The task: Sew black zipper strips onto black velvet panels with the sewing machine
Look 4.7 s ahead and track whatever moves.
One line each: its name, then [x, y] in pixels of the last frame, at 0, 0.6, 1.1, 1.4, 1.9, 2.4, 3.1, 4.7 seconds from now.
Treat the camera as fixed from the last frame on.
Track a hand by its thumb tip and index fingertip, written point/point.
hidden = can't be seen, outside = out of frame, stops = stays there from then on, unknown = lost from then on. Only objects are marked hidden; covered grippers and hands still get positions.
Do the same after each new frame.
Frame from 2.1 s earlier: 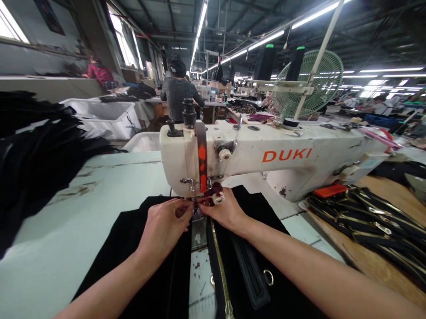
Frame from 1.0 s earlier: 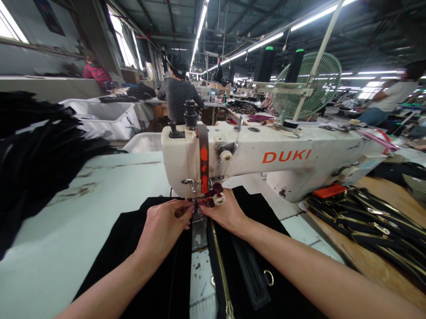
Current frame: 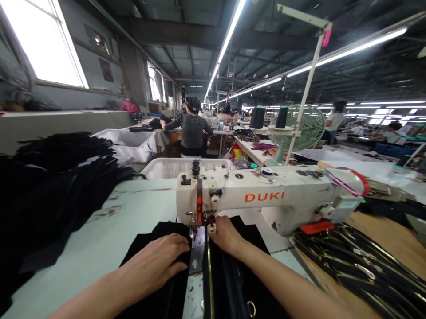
black velvet panel with leather trim and gold zipper: [236, 276] [238, 280] [239, 273] [241, 271] [239, 271] [235, 265] [236, 253] [234, 248]
left hand: [183, 264]/[193, 254] [175, 246]/[180, 225] [200, 293]/[217, 264] [200, 311]/[219, 284] [177, 242]/[183, 225] [176, 248]/[179, 231] [187, 288]/[198, 258] unknown
right hand: [205, 225]/[210, 229] [200, 239]/[202, 235] [197, 227]/[201, 236] [232, 227]/[236, 235] [206, 269]/[198, 251] [196, 272]/[191, 251] [197, 271]/[196, 251] [201, 259]/[196, 246]

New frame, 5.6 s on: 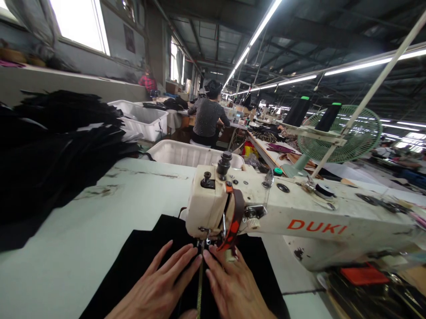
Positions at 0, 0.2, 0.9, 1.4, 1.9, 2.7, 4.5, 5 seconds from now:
black velvet panel with leather trim and gold zipper: [252, 279] [251, 279] [242, 311] outside [257, 310] outside [250, 274] [250, 257]
plain black velvet panel: [148, 270] [148, 270] [147, 280] outside outside outside hidden [160, 242]
left hand: [185, 301]/[205, 259] [185, 302]/[204, 259] [194, 294]/[206, 254] outside outside outside unknown
right hand: [212, 271]/[203, 252] [212, 270]/[203, 252] [225, 241]/[218, 251] outside outside outside [204, 312]/[195, 308] [203, 273]/[196, 272]

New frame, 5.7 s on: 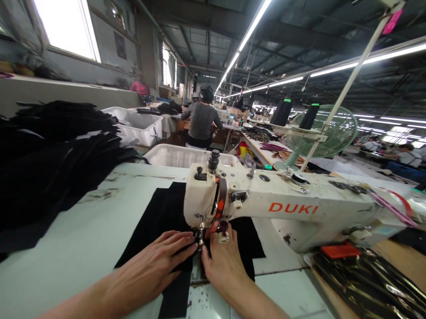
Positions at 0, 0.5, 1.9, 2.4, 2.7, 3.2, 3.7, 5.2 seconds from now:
black velvet panel with leather trim and gold zipper: [243, 239] [244, 236] [242, 234] [242, 230] [242, 228] [243, 228] [152, 219] hidden
plain black velvet panel: [163, 230] [164, 230] [163, 224] [164, 220] [163, 222] [162, 220] [56, 309] hidden
left hand: [175, 265]/[202, 250] [175, 266]/[202, 251] [175, 258]/[205, 245] [176, 255]/[202, 242] [183, 256]/[204, 239] [183, 260]/[196, 232] outside/[134, 279] unknown
right hand: [206, 246]/[206, 233] [212, 242]/[205, 232] [204, 244]/[198, 240] [208, 239]/[201, 237] [211, 237]/[205, 236] [219, 232]/[215, 237] [242, 268]/[236, 260] unknown

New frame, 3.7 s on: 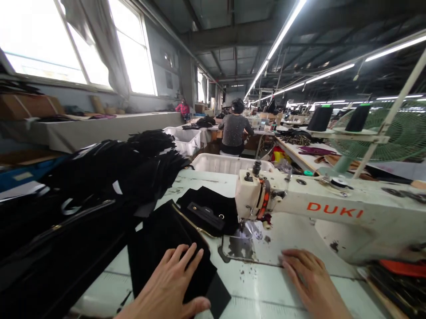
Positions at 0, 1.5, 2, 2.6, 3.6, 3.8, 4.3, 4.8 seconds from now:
black velvet panel with leather trim and gold zipper: [210, 211] outside outside outside outside outside outside outside
plain black velvet panel: [170, 253] outside outside outside outside outside outside outside
left hand: [204, 295]/[203, 249] [177, 280]/[170, 282] outside outside/[211, 311] outside outside outside [209, 307]/outside
right hand: [283, 261]/[276, 255] outside/[214, 291] outside outside outside outside outside outside

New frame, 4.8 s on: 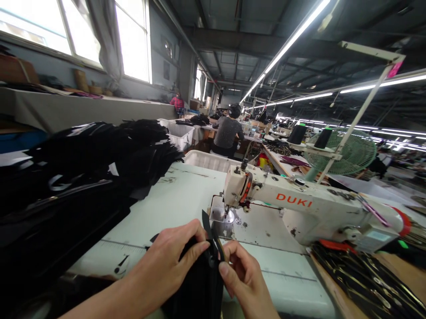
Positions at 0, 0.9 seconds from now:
black velvet panel with leather trim and gold zipper: [212, 288] [211, 277]
plain black velvet panel: [190, 291] [189, 276]
left hand: [206, 240]/[201, 254] [201, 241]/[204, 238]
right hand: [222, 263]/[224, 270] [221, 271]/[216, 266]

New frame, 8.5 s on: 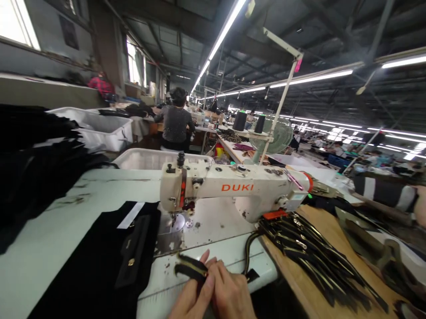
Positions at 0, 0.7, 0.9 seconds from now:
black zipper strip with gold teeth: [193, 269] [180, 273] [198, 283]
black zipper strip with gold teeth: [248, 257] [288, 261] [365, 230]
left hand: [208, 273]/[208, 256] [190, 256]/[197, 267] [200, 272]/[215, 273]
right hand: [217, 273]/[208, 270] [273, 258]/[265, 260] [349, 228]/[365, 259]

